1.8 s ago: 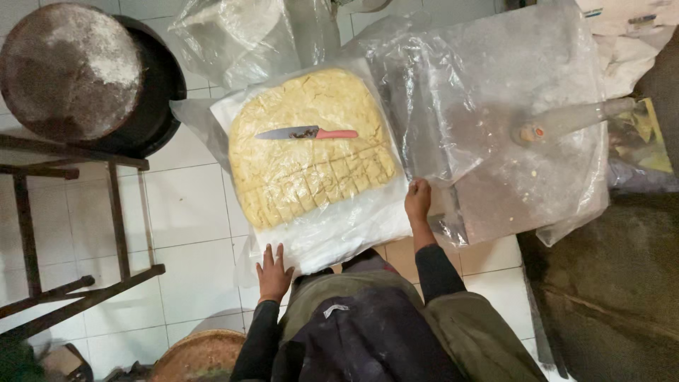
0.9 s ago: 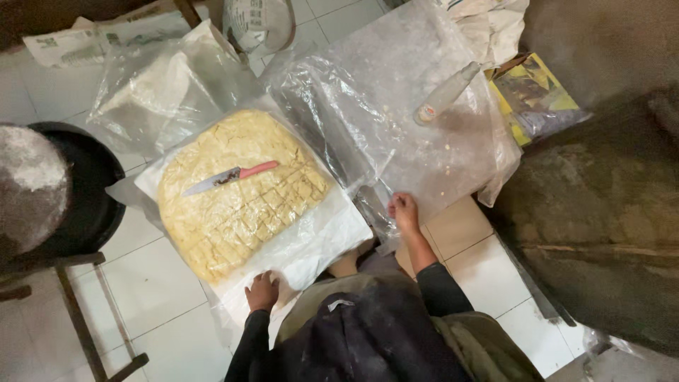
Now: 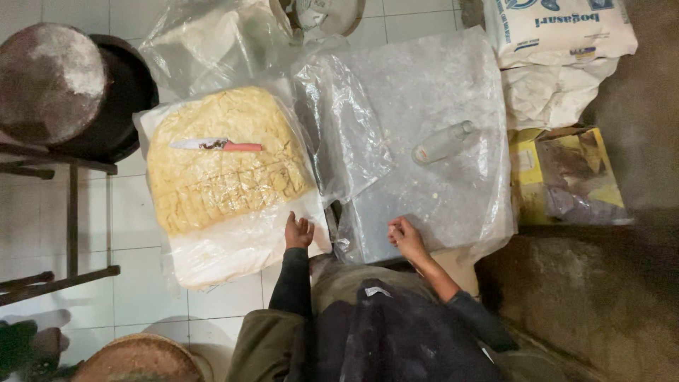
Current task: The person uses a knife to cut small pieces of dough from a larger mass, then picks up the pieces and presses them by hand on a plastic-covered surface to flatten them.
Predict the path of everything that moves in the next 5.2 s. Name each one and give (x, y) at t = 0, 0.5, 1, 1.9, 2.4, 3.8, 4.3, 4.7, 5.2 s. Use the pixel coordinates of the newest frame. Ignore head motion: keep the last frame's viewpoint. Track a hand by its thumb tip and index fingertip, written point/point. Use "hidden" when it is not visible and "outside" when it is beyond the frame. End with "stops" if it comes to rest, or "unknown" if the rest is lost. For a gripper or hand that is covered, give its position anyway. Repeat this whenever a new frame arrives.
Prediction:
small piece of yellow dough: hidden hidden hidden hidden (305, 180) (316, 188) (333, 237) (423, 214) (412, 196)
clear crinkled plastic cover sheet: (255, 172) (254, 167) (256, 157) (254, 159) (255, 157) (250, 153) (246, 156) (251, 167) (264, 170)
left hand: (288, 209)/(294, 213) (287, 203)/(303, 202) (291, 211)/(313, 216) (295, 212)/(315, 219) (296, 211)/(313, 219) (295, 208)/(307, 213) (289, 208)/(296, 217) (315, 224)/(326, 233) (361, 202)/(353, 184)
right hand: (391, 226)/(389, 223) (327, 230)/(329, 227) (306, 170)/(315, 156) (301, 160)/(310, 156) (305, 160)/(306, 150) (328, 178)/(324, 175) (338, 228)/(334, 221) (421, 207)/(434, 196) (398, 208)/(414, 179)

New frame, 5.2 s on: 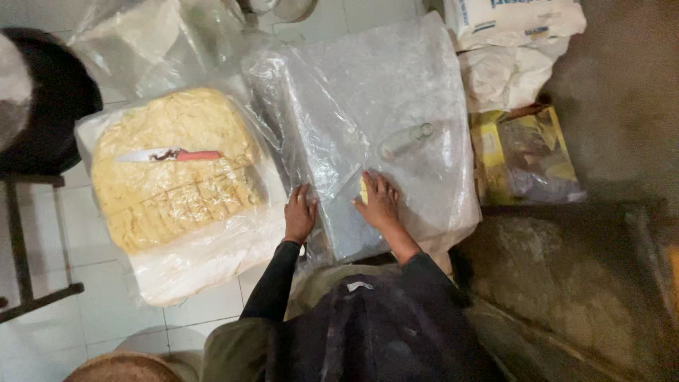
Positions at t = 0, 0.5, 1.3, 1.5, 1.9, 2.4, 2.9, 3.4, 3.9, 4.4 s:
knife with red handle: (169, 156) (169, 156) (169, 156) (208, 194) (192, 191) (177, 189) (174, 182) stops
clear glass bottle: (404, 141) (404, 141) (404, 141) (404, 141) (404, 141) (404, 141) (404, 141) (386, 128) (259, 182) (158, 151)
small piece of yellow dough: (366, 190) (360, 189) (359, 190) (361, 187) (365, 186) (382, 188) (403, 184) (397, 186) stops
clear crinkled plastic cover sheet: (207, 177) (193, 176) (182, 163) (191, 172) stops
left hand: (316, 200)/(307, 183) (288, 192)/(292, 174) (287, 235)/(287, 228) (253, 201)/(251, 213) (230, 195)/(232, 209) (213, 213)/(206, 216) (377, 211)/(373, 194) (362, 200)/(353, 186) (283, 207)/(256, 202) (202, 169)/(159, 166)
right hand: (354, 203)/(367, 172) (354, 209)/(354, 179) (354, 206)/(355, 178) (356, 204)/(357, 177) (360, 201)/(362, 177) (374, 192)/(383, 171) (394, 174)/(427, 147) (368, 146)/(387, 120) (308, 201)/(311, 176) (424, 247)/(430, 237)

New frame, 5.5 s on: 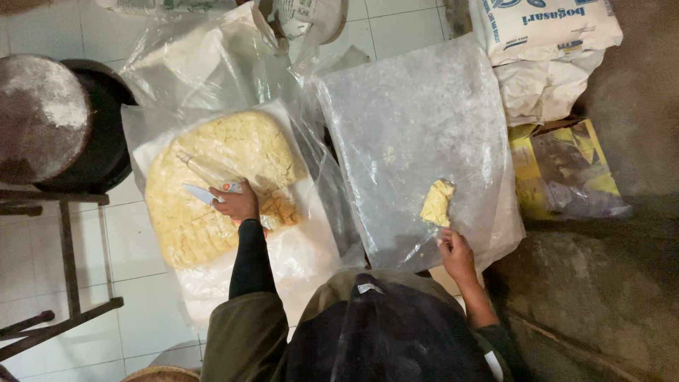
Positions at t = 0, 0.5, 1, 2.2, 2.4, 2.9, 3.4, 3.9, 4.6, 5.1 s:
clear glass bottle: (212, 174) (213, 172) (221, 162) stops
small piece of yellow dough: (437, 203) (437, 203) (437, 203) (434, 194) (428, 196) (442, 180) (409, 183) (408, 182) (401, 162) (404, 169)
translucent flour-dusted plastic sheet: (417, 157) (421, 155) (420, 154) (401, 153) (403, 155) (403, 152) (397, 144) stops
left hand: (244, 178)/(205, 188) (248, 177)/(211, 184) (272, 201)/(246, 200) (326, 245)/(329, 247) (336, 249)/(320, 246) (410, 259)/(407, 235) (410, 263)/(408, 240) (401, 199)/(388, 165) (408, 190)/(389, 163) (407, 191)/(390, 162)
right hand: (439, 241)/(445, 231) (448, 238)/(452, 229) (462, 217)/(474, 206) (426, 210)/(434, 172) (414, 217)/(414, 187) (430, 182)/(424, 167) (407, 205)/(386, 170) (416, 201)/(392, 169) (387, 168)/(394, 157) (395, 159)/(401, 157)

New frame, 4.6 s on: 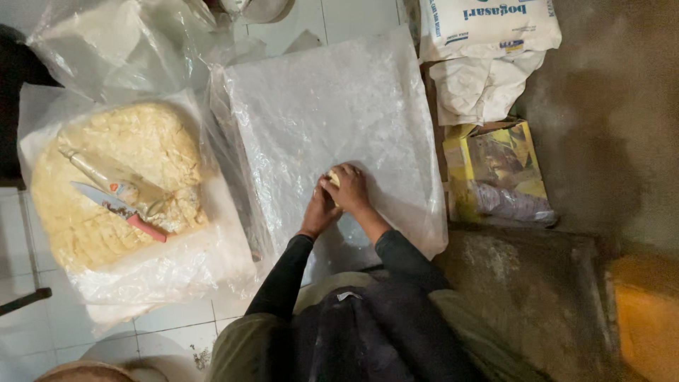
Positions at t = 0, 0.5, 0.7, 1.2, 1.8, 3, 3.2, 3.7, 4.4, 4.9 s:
small piece of yellow dough: (334, 179) (339, 187) (344, 190) (356, 195) stops
translucent flour-dusted plastic sheet: (331, 154) (331, 154) (331, 154) (334, 147) (329, 155) (327, 164) (330, 163) (326, 160) (319, 157) (308, 169)
left hand: (345, 206)/(327, 175) (346, 205)/(329, 174) (346, 209)/(328, 176) (249, 258)/(249, 255) (254, 270)/(269, 268) (260, 250)/(262, 244) (256, 252)/(258, 245) (279, 204)/(277, 194) (374, 111)/(377, 96) (383, 69)/(377, 75)
right hand: (323, 183)/(332, 170) (331, 174)/(339, 171) (345, 173)/(348, 158) (415, 241)/(452, 239) (446, 252)/(446, 248) (363, 226)/(364, 199) (375, 216)/(373, 192) (342, 219)/(342, 196) (325, 261)/(321, 236) (335, 258)/(350, 233)

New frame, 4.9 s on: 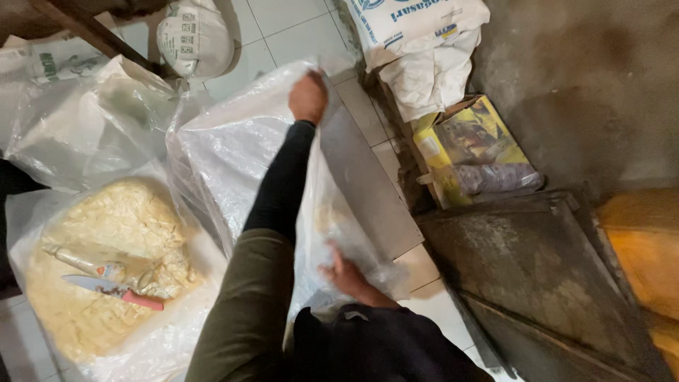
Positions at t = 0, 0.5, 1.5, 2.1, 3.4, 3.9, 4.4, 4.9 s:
small piece of yellow dough: (328, 212) (328, 212) (328, 212) (328, 212) (328, 186) (293, 169) (294, 178) (294, 178)
translucent flour-dusted plastic sheet: (276, 186) (287, 154) (285, 163) (308, 162) (307, 161) (314, 158) (306, 159) (307, 165)
left hand: (318, 73)/(317, 81) (338, 18)/(340, 16) (275, 177)/(266, 173) (341, 140)/(338, 122) (279, 292)/(278, 293) (277, 298)/(287, 294) (281, 304)/(273, 300) (289, 320)/(293, 321)
right hand: (320, 266)/(331, 238) (378, 225)/(385, 221) (340, 228)/(343, 207) (421, 169)/(429, 159) (324, 184)/(334, 162) (295, 175)/(303, 144) (395, 156)/(429, 140) (419, 239)/(421, 227)

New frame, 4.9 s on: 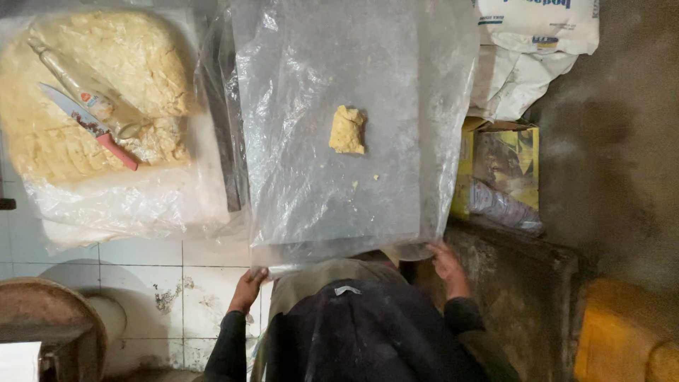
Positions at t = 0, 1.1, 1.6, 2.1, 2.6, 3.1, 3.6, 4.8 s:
small piece of yellow dough: (347, 129) (347, 129) (347, 129) (347, 129) (335, 211) (337, 207) (342, 201) hidden
translucent flour-dusted plastic sheet: (348, 122) (363, 91) (352, 100) (348, 140) (344, 136) (345, 135) (342, 131) (339, 122)
left hand: (268, 267)/(272, 268) (269, 164)/(255, 157) (249, 200)/(249, 207) (249, 216)/(238, 209) (323, 234)/(326, 227) (320, 235)/(332, 227) (344, 215)/(347, 180) (352, 200)/(351, 184)
right hand: (424, 241)/(427, 230) (471, 172)/(464, 177) (459, 161)/(459, 162) (448, 206)/(467, 200) (339, 228)/(345, 201) (347, 223)/(354, 195) (354, 214)/(359, 211) (295, 198)/(291, 167)

